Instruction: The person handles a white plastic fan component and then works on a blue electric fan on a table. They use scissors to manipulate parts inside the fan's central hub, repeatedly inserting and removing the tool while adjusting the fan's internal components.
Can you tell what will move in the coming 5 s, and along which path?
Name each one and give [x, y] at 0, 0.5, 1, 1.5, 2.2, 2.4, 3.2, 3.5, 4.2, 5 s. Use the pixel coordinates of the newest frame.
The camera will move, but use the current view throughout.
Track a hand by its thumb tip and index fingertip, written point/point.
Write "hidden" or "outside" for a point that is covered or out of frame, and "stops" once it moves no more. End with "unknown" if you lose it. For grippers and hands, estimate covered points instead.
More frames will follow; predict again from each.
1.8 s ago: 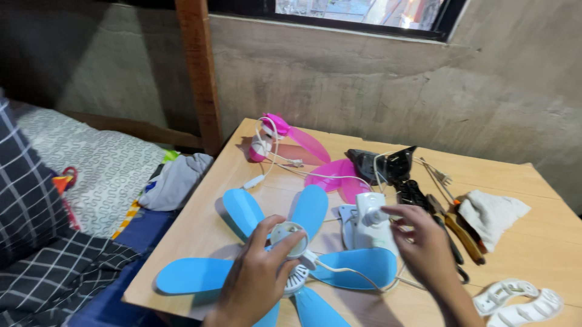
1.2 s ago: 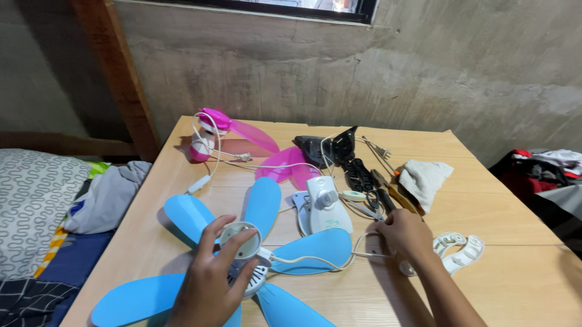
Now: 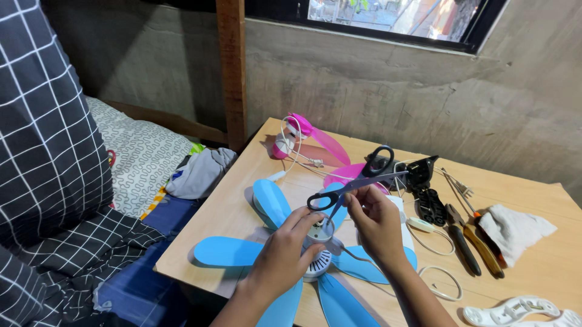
black-handled scissors: [346, 190] [350, 190] [358, 193] [373, 177] [371, 174] [369, 173] [361, 173] [347, 192] [375, 162] [364, 189]
left hand: [321, 248]/[321, 215] [325, 244]/[320, 212] [347, 204]/[357, 173] [399, 190]/[373, 167] [400, 184]/[377, 167] [397, 183]/[373, 164] [378, 175]/[369, 150] [359, 172]/[366, 161] [368, 163]/[381, 146] [363, 153]/[373, 151]
right hand: [347, 197]/[347, 197] [348, 202]/[352, 201] [347, 208]/[350, 209] [342, 212]/[352, 219] [344, 208]/[357, 219] [343, 207]/[355, 219] [353, 201]/[359, 184] [349, 195]/[347, 188] [373, 187]/[369, 178] [383, 168]/[379, 156]

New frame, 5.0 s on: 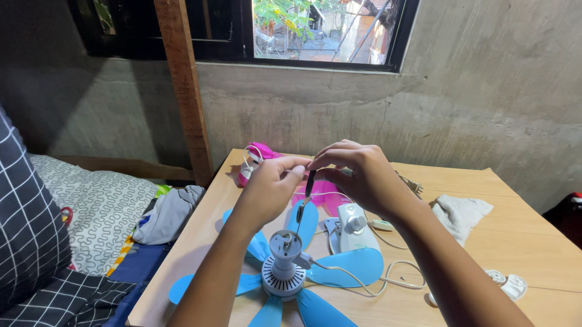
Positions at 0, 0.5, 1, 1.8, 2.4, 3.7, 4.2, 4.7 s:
black-handled scissors: [306, 198] [309, 220] [295, 201] [308, 222] [295, 208] [300, 217] [306, 210] [297, 207]
left hand: [304, 167]/[314, 164] [322, 189]/[299, 172] [304, 176]/[296, 166] [318, 189]/[295, 164] [276, 263]/[277, 219] [295, 266]/[283, 232] [293, 266]/[284, 231] [290, 265]/[279, 229]
right hand: [318, 177]/[313, 167] [306, 173]/[308, 166] [295, 171]/[301, 167] [295, 173]/[311, 177] [311, 182]/[301, 168] [298, 166]/[310, 174] [316, 186]/[308, 171] [306, 180]/[331, 188]

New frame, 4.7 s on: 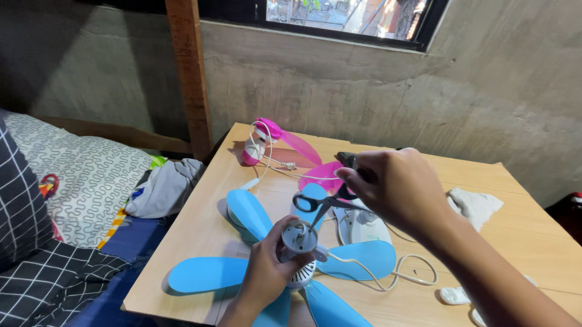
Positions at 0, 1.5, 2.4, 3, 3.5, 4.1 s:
black-handled scissors: [329, 201] [329, 221] [326, 221] [323, 220] [318, 226] [452, 181]
blue-bladed electric fan: [296, 266] [301, 269] [297, 266] [296, 266] [301, 264] [309, 269]
right hand: [342, 173]/[368, 183] [358, 196]/[371, 196] [358, 198]/[370, 197] [347, 194]/[359, 185] [322, 210]/[323, 196] [507, 162]/[501, 172]

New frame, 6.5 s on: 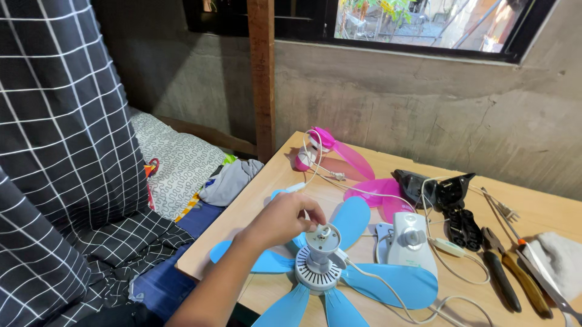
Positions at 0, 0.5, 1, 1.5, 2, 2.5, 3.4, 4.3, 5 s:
black-handled scissors: hidden [555, 318] [556, 317] [535, 304] [538, 312] [541, 321] [397, 206] [335, 187] [338, 190]
left hand: [314, 228]/[323, 222] [317, 236]/[321, 228] [310, 231]/[314, 224] [309, 235]/[316, 228] [306, 237]/[312, 229] [312, 235]/[314, 230] [333, 192]/[341, 184] [307, 223]/[308, 209] [309, 225]/[314, 220]

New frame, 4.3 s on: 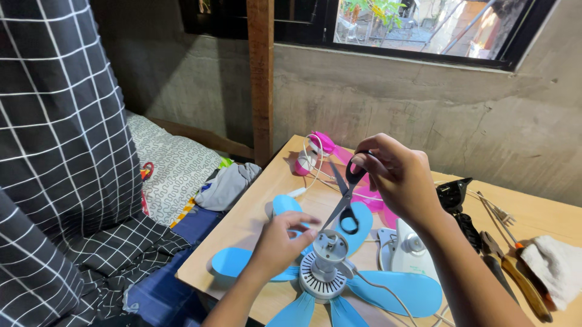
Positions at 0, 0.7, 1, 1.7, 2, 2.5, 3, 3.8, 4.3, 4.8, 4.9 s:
black-handled scissors: [346, 196] [350, 200] [348, 201] [349, 203] [352, 202] [352, 202] [338, 210] [334, 197] [337, 195] [330, 206] [327, 205]
left hand: [315, 231]/[314, 216] [316, 234]/[321, 228] [317, 233]/[322, 228] [318, 233]/[322, 229] [319, 232]/[322, 228] [318, 232]/[322, 228] [332, 234]/[331, 225] [328, 200]/[319, 175] [355, 204]/[344, 184] [291, 176]/[295, 166] [311, 194]/[303, 173]
right hand: [357, 158]/[360, 155] [364, 165]/[367, 163] [361, 166]/[363, 164] [363, 165]/[364, 164] [364, 166]/[364, 164] [364, 166]/[366, 164] [342, 176]/[351, 158] [342, 171]/[348, 163] [343, 186]/[345, 172] [321, 173]/[335, 167] [322, 166]/[339, 166]

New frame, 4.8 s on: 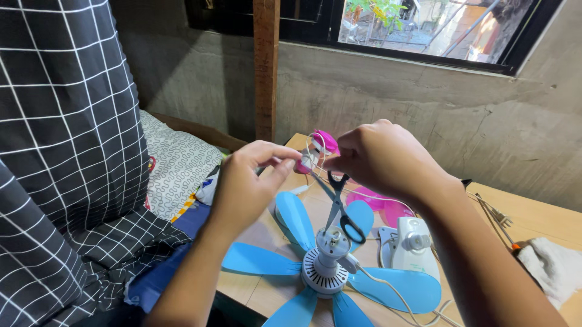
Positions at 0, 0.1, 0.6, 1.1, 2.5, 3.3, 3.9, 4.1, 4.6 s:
black-handled scissors: [336, 200] [334, 200] [342, 180] [351, 197] [310, 224] [344, 192] [340, 195] stops
left hand: [300, 170]/[303, 160] [319, 188]/[311, 168] [350, 189]/[345, 178] [344, 184]/[350, 158] [295, 233]/[287, 217] [341, 197]/[341, 192] [336, 201]/[338, 193] stops
right hand: [329, 168]/[342, 163] [330, 161]/[346, 162] [342, 165]/[335, 153] [358, 174]/[353, 169] [322, 221]/[323, 212] [357, 172]/[352, 156] [354, 176]/[349, 161] stops

